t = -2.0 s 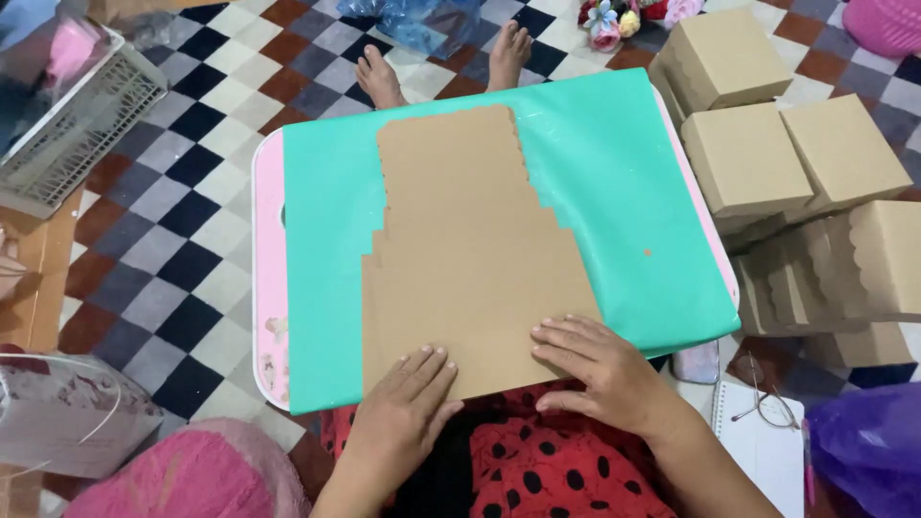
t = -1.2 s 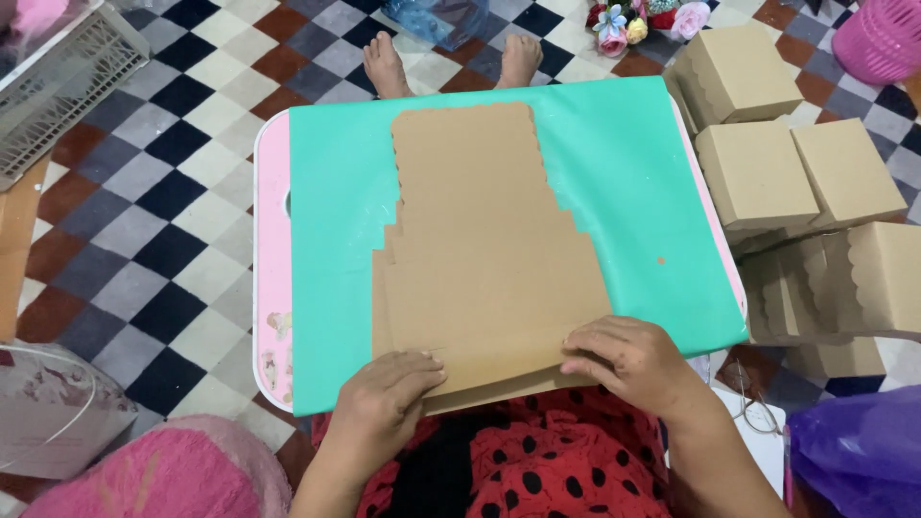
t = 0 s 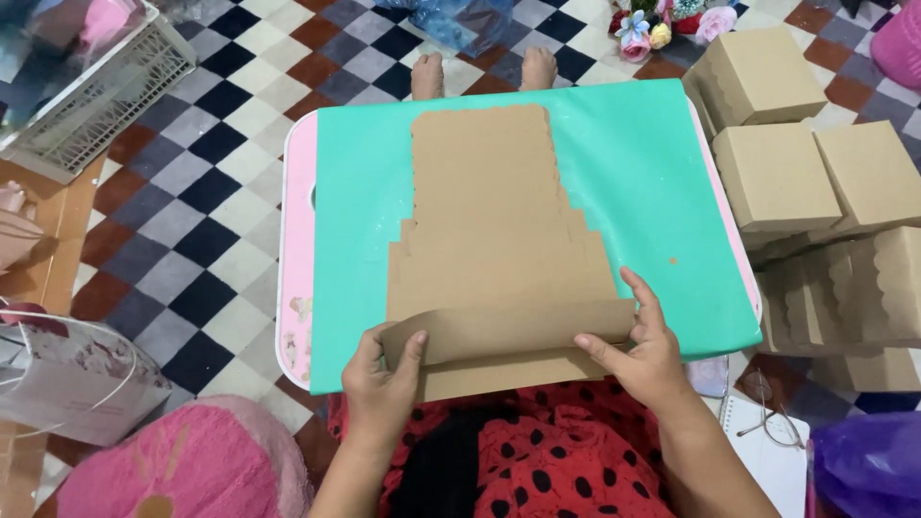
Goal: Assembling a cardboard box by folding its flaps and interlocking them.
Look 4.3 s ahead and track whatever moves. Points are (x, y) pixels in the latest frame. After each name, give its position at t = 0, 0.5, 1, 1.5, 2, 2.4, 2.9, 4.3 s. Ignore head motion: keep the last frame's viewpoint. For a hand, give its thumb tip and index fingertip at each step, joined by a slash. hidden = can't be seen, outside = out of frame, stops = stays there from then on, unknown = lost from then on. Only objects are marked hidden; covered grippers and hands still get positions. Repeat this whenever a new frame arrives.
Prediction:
brown cardboard box blank with scalloped lid: (494, 252) (496, 248) (498, 248) (495, 242) (493, 246) (497, 256) (495, 281) (496, 263)
left hand: (419, 339)/(401, 328) (425, 332)/(413, 309) (514, 396)/(498, 340) (465, 396)/(443, 338) (435, 378)/(393, 325) (432, 396)/(311, 350) (433, 398)/(449, 387) (503, 375)/(491, 329)
right hand: (581, 340)/(621, 270) (568, 342)/(566, 334) (500, 396)/(499, 349) (559, 402)/(560, 352) (583, 364)/(615, 287) (623, 370)/(619, 363) (663, 475)/(628, 375) (510, 362)/(495, 335)

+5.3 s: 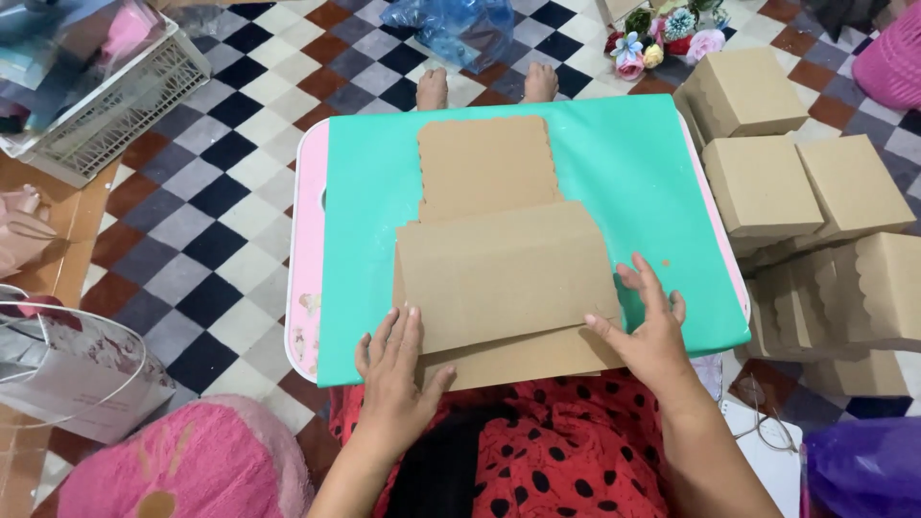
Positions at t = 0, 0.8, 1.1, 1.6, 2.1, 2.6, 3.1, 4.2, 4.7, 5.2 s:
brown cardboard box blank with scalloped lid: (499, 259) (499, 259) (503, 262) (492, 253) (486, 248) (486, 249) (485, 254) (516, 347) (521, 327) (458, 374)
left hand: (450, 368)/(416, 314) (428, 321)/(327, 291) (438, 342)/(351, 305) (444, 346)/(363, 293) (455, 363)/(476, 340) (457, 369)/(458, 345) (442, 368)/(395, 328) (413, 382)/(390, 337) (477, 417)/(464, 395) (527, 489)/(582, 448)
right hand: (589, 321)/(631, 256) (584, 325)/(643, 258) (576, 317)/(648, 244) (560, 313)/(625, 243) (517, 323)/(524, 291) (524, 382)/(526, 338) (561, 347)/(587, 296) (622, 442)/(640, 312) (529, 430)/(553, 383) (565, 493)/(592, 445)

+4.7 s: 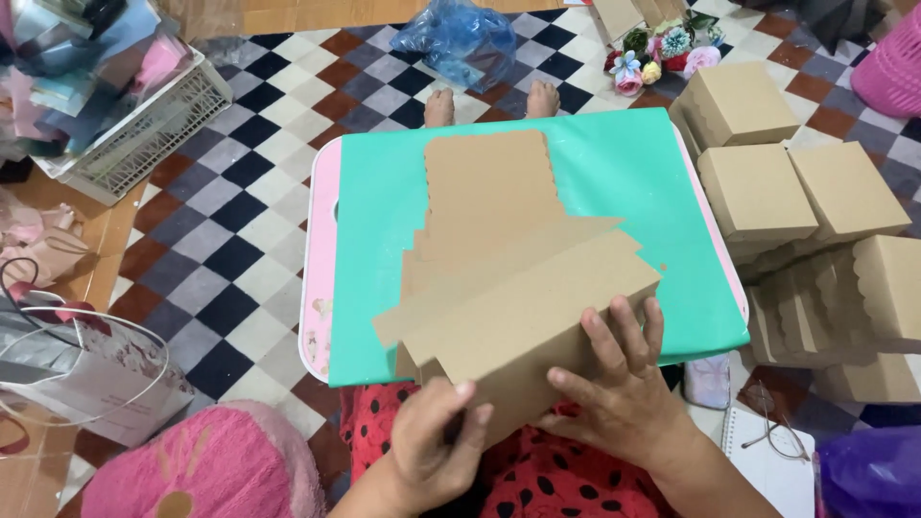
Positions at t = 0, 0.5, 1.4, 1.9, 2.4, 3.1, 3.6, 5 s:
brown cardboard box blank with scalloped lid: (521, 324) (459, 363) (542, 305) (499, 254) (496, 249) (499, 245) (501, 244) (545, 290)
left hand: (480, 410)/(466, 386) (523, 467)/(580, 436) (526, 490)/(542, 377) (465, 382)/(464, 324) (489, 378)/(501, 371) (489, 356)/(484, 351) (446, 361)/(474, 358) (477, 380)/(453, 323)
right hand: (531, 426)/(551, 375) (562, 476)/(585, 427) (651, 317)/(641, 271) (553, 405)/(555, 321) (533, 378)/(529, 367) (541, 344)/(549, 307) (578, 338)/(544, 355) (642, 335)/(639, 331)

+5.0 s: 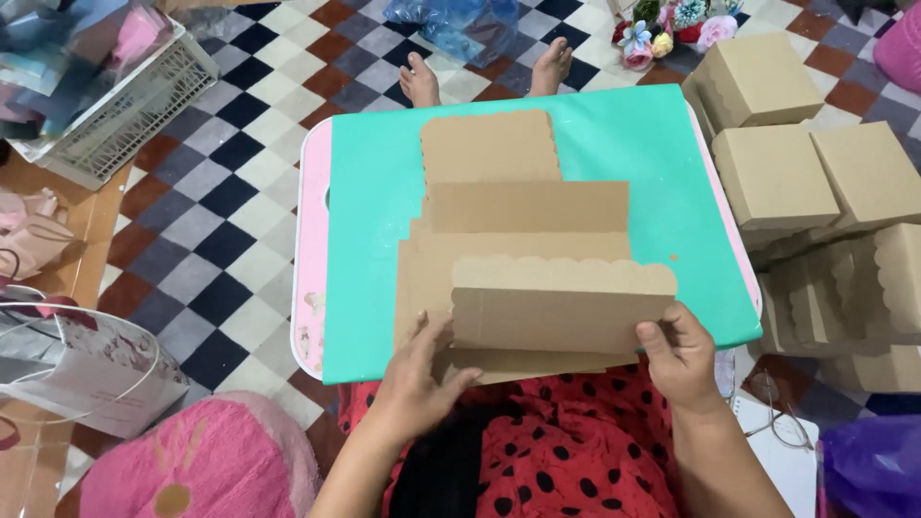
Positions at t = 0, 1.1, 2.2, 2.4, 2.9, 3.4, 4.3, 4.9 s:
brown cardboard box blank with scalloped lid: (547, 281) (494, 280) (566, 261) (560, 265) (551, 261) (557, 257) stops
left hand: (477, 375)/(451, 315) (487, 390)/(501, 392) (439, 358)/(449, 339) (463, 363)/(465, 346) (463, 360)/(462, 353) (452, 323)/(432, 288) (456, 329)/(447, 321) (531, 389)/(509, 326)
right hand: (648, 327)/(645, 322) (591, 312)/(669, 272) (703, 313)/(681, 277) (599, 344)/(605, 318) (491, 377)/(484, 329) (487, 319)/(484, 281) (484, 319)/(480, 283) (580, 372)/(575, 313)

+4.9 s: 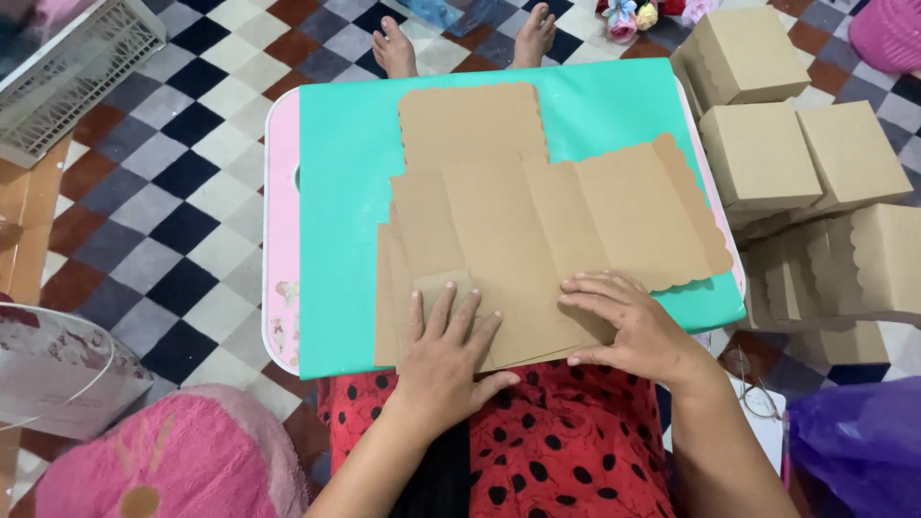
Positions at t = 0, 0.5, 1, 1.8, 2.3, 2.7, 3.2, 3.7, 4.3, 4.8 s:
brown cardboard box blank with scalloped lid: (547, 248) (551, 246) (552, 244) (556, 230) (552, 232) (551, 238) (527, 266) stops
left hand: (518, 380)/(496, 316) (519, 377)/(498, 314) (487, 335)/(492, 313) (498, 309)/(490, 289) (504, 327)/(486, 287) (484, 312)/(473, 289) (465, 333)/(456, 300) (535, 371)/(518, 330) (523, 330)/(512, 325) (526, 327)/(522, 316)
right hand: (567, 361)/(562, 301) (565, 350)/(568, 306) (563, 327)/(566, 286) (542, 282)/(527, 259) (550, 335)/(555, 295) (596, 354)/(606, 282) (552, 364)/(553, 331) (539, 367)/(544, 330) (548, 334)/(547, 300) (543, 308)/(545, 299)

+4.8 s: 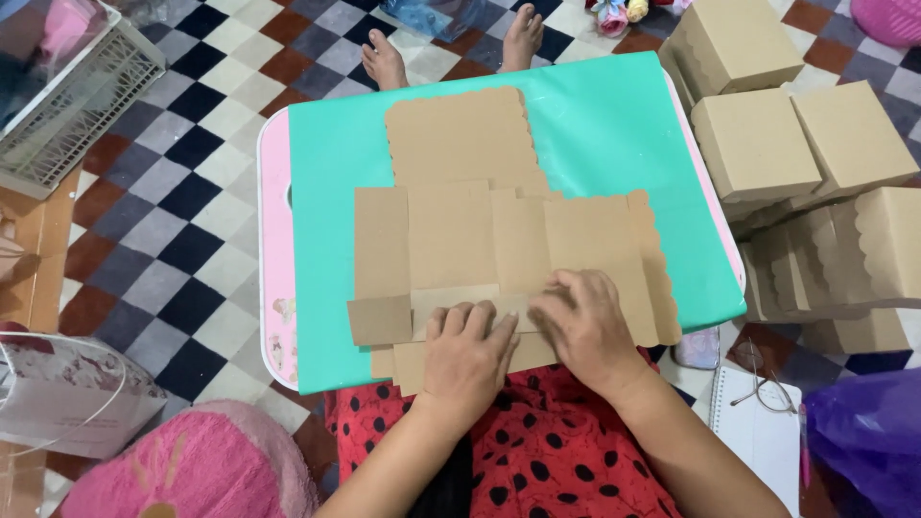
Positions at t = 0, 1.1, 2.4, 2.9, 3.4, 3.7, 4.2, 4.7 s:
brown cardboard box blank with scalloped lid: (512, 266) (447, 286) (436, 280) (436, 285) (433, 283) (431, 281) (435, 278) (411, 205)
left hand: (517, 333)/(513, 322) (484, 360)/(449, 337) (501, 332)/(502, 334) (519, 343)/(505, 332) (522, 342)/(503, 328) (522, 343)/(506, 327) (362, 359)/(359, 338) (295, 375)/(290, 399)
right hand: (534, 312)/(536, 303) (570, 349)/(568, 344) (568, 319)/(548, 327) (605, 340)/(587, 322) (589, 326)/(592, 321) (579, 307)/(594, 274) (600, 305)/(613, 275) (570, 348)/(581, 330)

